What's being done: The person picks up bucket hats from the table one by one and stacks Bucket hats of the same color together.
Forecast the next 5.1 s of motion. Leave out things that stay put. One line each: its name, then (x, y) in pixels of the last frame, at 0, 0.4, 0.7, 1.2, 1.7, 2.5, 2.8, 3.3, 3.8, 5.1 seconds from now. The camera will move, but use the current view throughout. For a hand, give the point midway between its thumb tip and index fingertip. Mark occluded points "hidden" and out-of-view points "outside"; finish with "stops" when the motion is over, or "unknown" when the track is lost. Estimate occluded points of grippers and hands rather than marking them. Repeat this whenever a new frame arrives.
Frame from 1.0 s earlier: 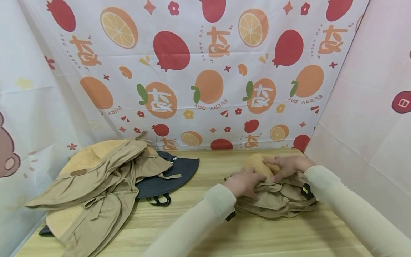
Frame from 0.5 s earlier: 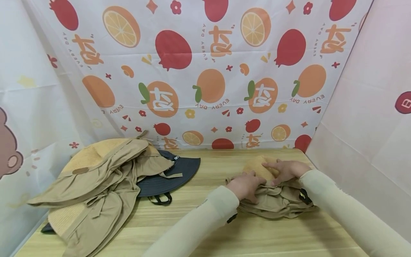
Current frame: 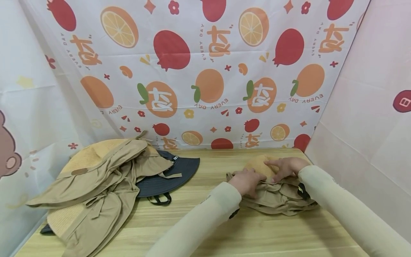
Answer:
left hand: (252, 189) (252, 187) (252, 187) (246, 183) (222, 184) (188, 180) (181, 176) (162, 169) (149, 170) unknown
right hand: (258, 173) (259, 172) (258, 171) (252, 161) (234, 168) (210, 185) (211, 186) (211, 188) stops

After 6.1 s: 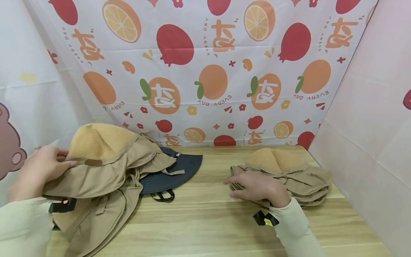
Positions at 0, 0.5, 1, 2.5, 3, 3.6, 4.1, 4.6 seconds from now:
tan straw bucket hat with brown label: (104, 158) (117, 152) (142, 154) (185, 158) (192, 160) (200, 163) (207, 163) (220, 157)
left hand: (63, 157) (74, 148) (94, 151) (137, 156) (147, 155) (155, 156) (158, 161) (155, 160)
right hand: (215, 190) (216, 190) (217, 188) (228, 159) (225, 158) (229, 164) (238, 156) (252, 149)

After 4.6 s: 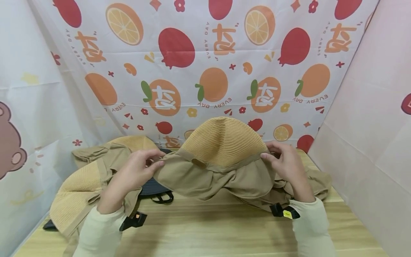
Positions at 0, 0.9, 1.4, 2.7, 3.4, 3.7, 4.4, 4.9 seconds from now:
tan straw bucket hat with brown label: (220, 158) (260, 157) (277, 158) (283, 173) (282, 176) (282, 176) (281, 178) (279, 178)
left hand: (156, 161) (199, 154) (218, 152) (232, 163) (257, 180) (258, 182) (256, 184) (256, 185)
right hand: (251, 151) (286, 145) (302, 145) unknown

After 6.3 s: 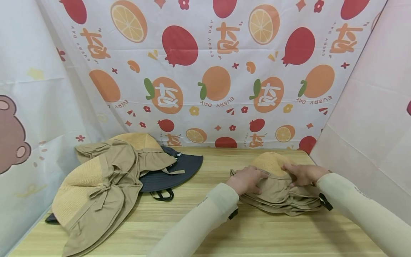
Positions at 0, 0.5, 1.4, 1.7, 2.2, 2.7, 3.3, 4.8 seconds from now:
tan straw bucket hat with bow: (98, 191) (98, 191) (98, 191) (98, 191) (98, 191) (98, 191) (98, 191) (102, 184)
left hand: (256, 185) (255, 184) (219, 186) (212, 185) (196, 178) (148, 168) (87, 170) (56, 177)
right hand: (275, 179) (277, 176) (227, 172) (213, 172) (213, 174) (213, 176) stops

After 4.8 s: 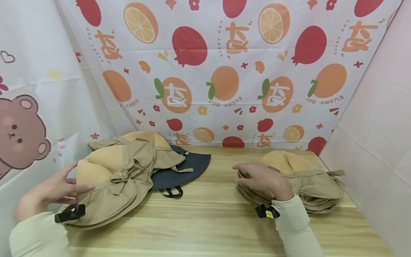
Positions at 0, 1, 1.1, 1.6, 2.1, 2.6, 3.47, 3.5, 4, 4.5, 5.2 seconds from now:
tan straw bucket hat with bow: (114, 180) (113, 172) (113, 170) (119, 162) (126, 160) (140, 161) (165, 168) (166, 168) (177, 175) (185, 179) (194, 183)
left hand: (71, 172) (74, 172) (74, 170) (85, 161) (93, 159) (108, 161) (130, 167) (131, 167) (132, 173) (137, 175) (144, 178)

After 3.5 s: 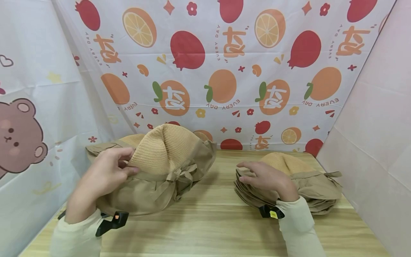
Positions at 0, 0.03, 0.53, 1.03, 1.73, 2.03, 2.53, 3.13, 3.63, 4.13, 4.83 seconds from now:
tan straw bucket hat with bow: (163, 168) (164, 169) (175, 176) (184, 180) (193, 184) (194, 180) (196, 178) (200, 178) (203, 170) (206, 167) (210, 164)
left hand: (129, 169) (129, 169) (131, 175) (135, 177) (142, 180) (143, 178) (150, 178) (158, 178) (163, 171) (162, 172) (158, 176)
right hand: (227, 173) (227, 173) (228, 169) (228, 166) (222, 175) (230, 184) (226, 178) (222, 174) (227, 165) (230, 163) (234, 159)

